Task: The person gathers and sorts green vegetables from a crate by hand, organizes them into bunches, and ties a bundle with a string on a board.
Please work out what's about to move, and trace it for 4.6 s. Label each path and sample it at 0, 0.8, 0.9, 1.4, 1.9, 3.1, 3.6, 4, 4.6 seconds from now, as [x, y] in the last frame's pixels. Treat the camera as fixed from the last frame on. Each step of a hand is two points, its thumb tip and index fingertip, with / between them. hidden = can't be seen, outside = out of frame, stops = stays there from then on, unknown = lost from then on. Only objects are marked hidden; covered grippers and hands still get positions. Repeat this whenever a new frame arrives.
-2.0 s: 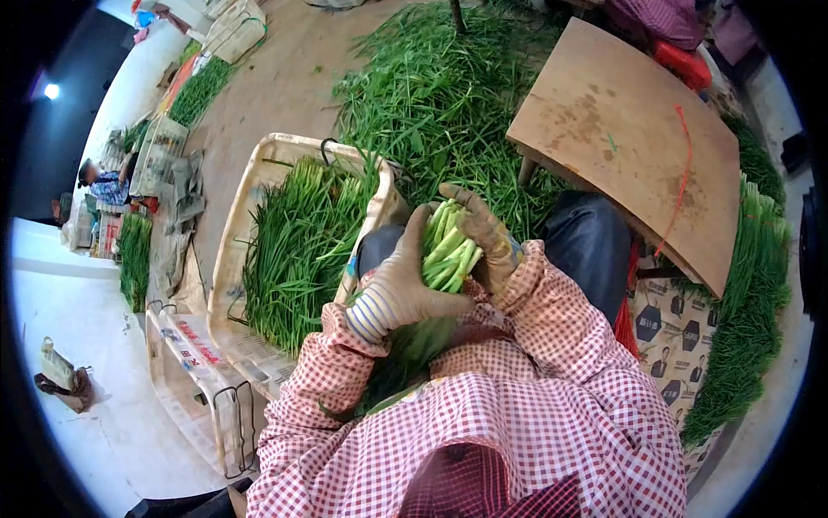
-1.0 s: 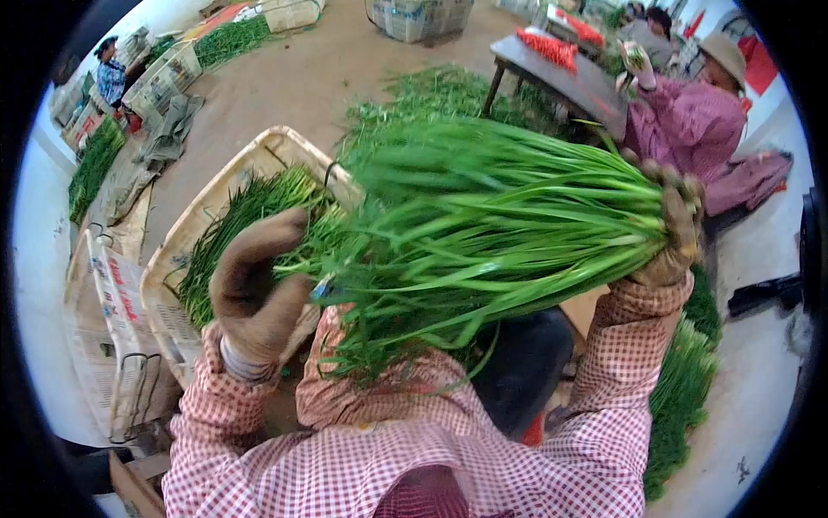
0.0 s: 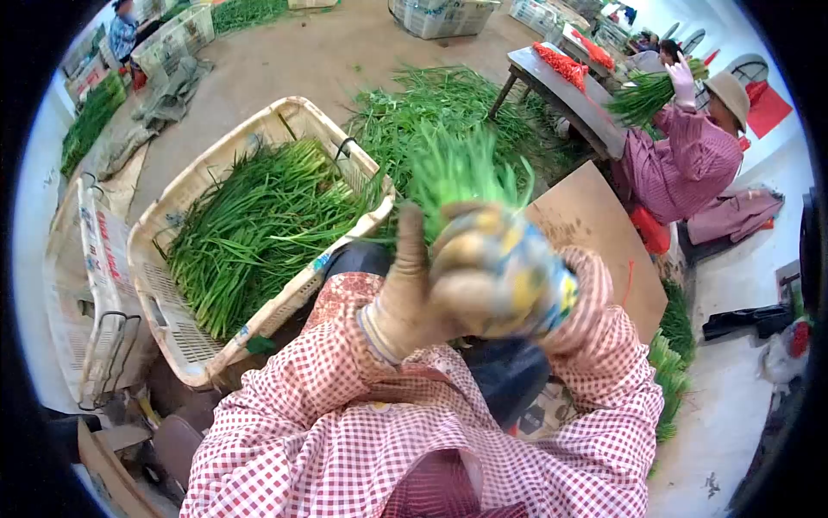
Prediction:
bunch of green chives: [468, 188] [427, 183] [446, 186] [463, 163] [517, 263] [498, 321] [485, 316] [521, 219] [562, 286]
left hand: [399, 211]/[505, 236] [392, 210]/[439, 185] [424, 214]/[466, 197] [500, 237]/[507, 216] [522, 286]/[536, 274] [400, 350]/[416, 333] [392, 246]/[409, 233] [538, 373]/[545, 381] [572, 225]/[581, 240]
right hand: [450, 315]/[441, 288] [519, 272]/[515, 253] [485, 294]/[489, 233] [467, 283]/[501, 229] [545, 345]/[573, 305] [543, 402]/[551, 371] [555, 399]/[563, 354] [589, 304]/[578, 254] [601, 353]/[598, 318]

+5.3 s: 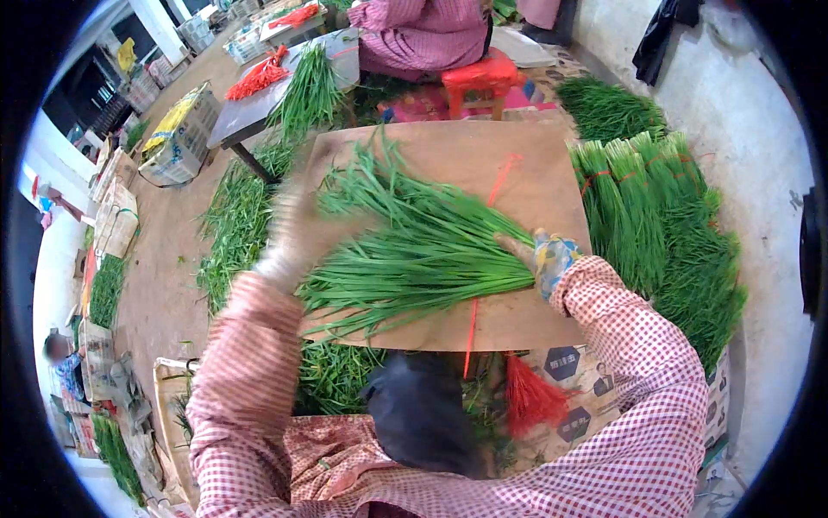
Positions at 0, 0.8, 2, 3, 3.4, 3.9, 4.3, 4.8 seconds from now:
bunch of green chives: [414, 246] [423, 226] [397, 235] [383, 241] hidden hidden hidden hidden
bunch of green chives: hidden hidden hidden hidden hidden [245, 504] [263, 493] [241, 491]
red string: [475, 303] [475, 303] [493, 222] [307, 461] hidden hidden hidden hidden
left hand: [352, 214]/[323, 153] [451, 274]/[473, 211] [470, 338]/[481, 293] [396, 471]/[383, 441] outside outside outside outside
right hand: [516, 265]/[520, 237] [546, 273]/[503, 232] [492, 289]/[489, 226] [443, 253]/[427, 203] [228, 396]/[208, 384] [251, 488]/[235, 491] [269, 478]/[248, 482] [249, 483]/[237, 478]

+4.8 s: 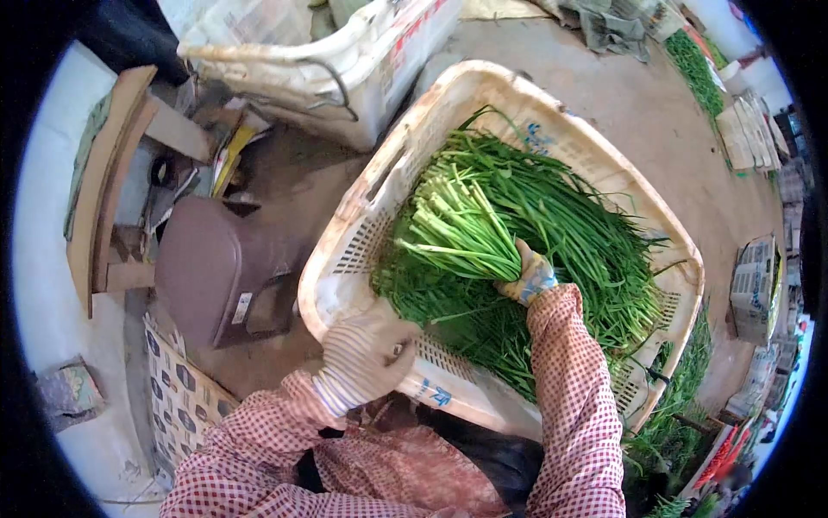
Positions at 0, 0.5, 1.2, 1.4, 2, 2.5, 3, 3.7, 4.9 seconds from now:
bunch of green chives: [485, 243] [504, 286] [581, 292] [576, 303] [586, 324] [612, 352] [637, 407] [664, 453] outside
left hand: [407, 336]/[402, 328] [459, 192]/[515, 219] [554, 281]/[585, 255] [561, 342]/[575, 263] [553, 348]/[578, 292] [517, 421]/[541, 409] [596, 361]/[625, 341] [645, 368]/[647, 348] outside
right hand: [494, 281]/[506, 241] [506, 323]/[532, 262] [555, 304]/[635, 254] [553, 331]/[608, 261] [573, 310]/[614, 269] [611, 328]/[651, 300] [639, 413]/[678, 363] [647, 454]/[673, 423] outside

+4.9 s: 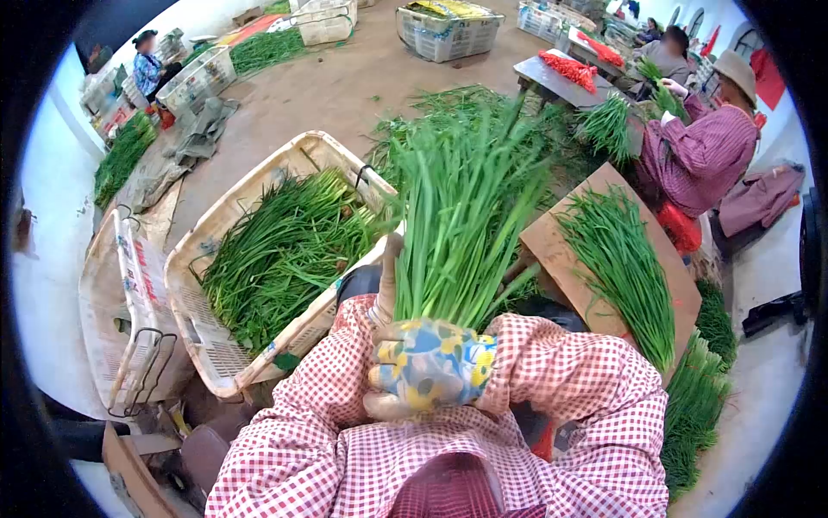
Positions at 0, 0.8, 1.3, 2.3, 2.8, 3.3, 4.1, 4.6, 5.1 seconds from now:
bunch of green chives: [455, 233] [605, 168] [599, 171] [431, 274] [412, 339] [402, 334] [406, 340] [366, 347] [384, 346]
left hand: [379, 245]/[427, 219] [600, 242]/[591, 170] [584, 201]/[583, 191] [439, 279]/[448, 255] [384, 403]/[404, 359] [373, 402]/[391, 365] [394, 401]/[387, 349] [335, 400]/[356, 378] [353, 399]/[374, 377]
right hand: [397, 410]/[374, 398] [611, 170]/[610, 124] [619, 175]/[618, 146] [467, 343]/[458, 308] [505, 235]/[489, 239] [447, 312]/[453, 274] [457, 310]/[458, 299] [470, 290]/[473, 277] [427, 317]/[426, 299]

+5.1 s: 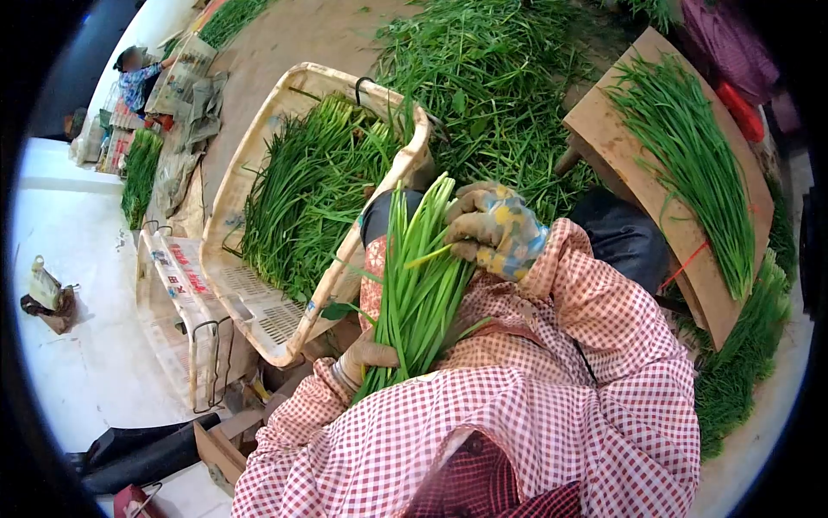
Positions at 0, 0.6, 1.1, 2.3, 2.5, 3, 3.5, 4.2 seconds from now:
bunch of green chives: [414, 291] [374, 283] [406, 290] [372, 278] [378, 273] [383, 277] [483, 279] [489, 292]
left hand: [391, 356]/[416, 321] [369, 359]/[394, 321] [379, 360]/[408, 322] [366, 361]/[387, 323] [376, 356]/[396, 320] [361, 337]/[372, 302] [429, 362]/[425, 277] [474, 355]/[474, 282]
right hand: [456, 252]/[450, 228] [482, 231]/[489, 195] [486, 237]/[482, 230] [498, 194]/[499, 186] [451, 250]/[458, 225] [531, 189]/[542, 168] [562, 184]/[503, 170] [556, 187]/[539, 177]

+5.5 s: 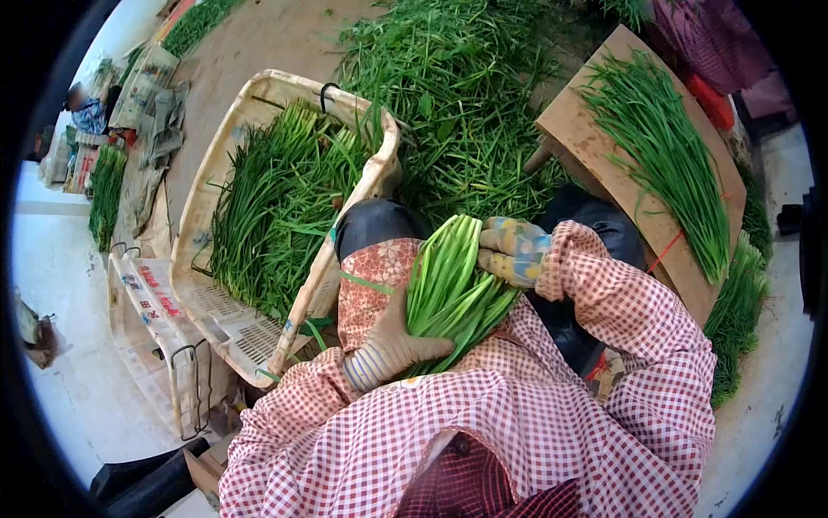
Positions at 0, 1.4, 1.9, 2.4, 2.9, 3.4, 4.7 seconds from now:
bunch of green chives: [453, 295] [437, 284] [401, 279] [419, 298] [442, 319] [489, 326] [362, 153]
left hand: [453, 347]/[419, 277] [441, 326]/[405, 273] [394, 325]/[384, 271] [415, 358]/[416, 279] [437, 302]/[417, 243] [477, 281]/[483, 262] [412, 232]/[482, 198]
right hand: [477, 265]/[456, 252] [461, 222]/[452, 215] [471, 176]/[478, 159] [460, 257]/[418, 178] [474, 240]/[461, 208] [502, 257]/[489, 234] [441, 391]/[421, 370]

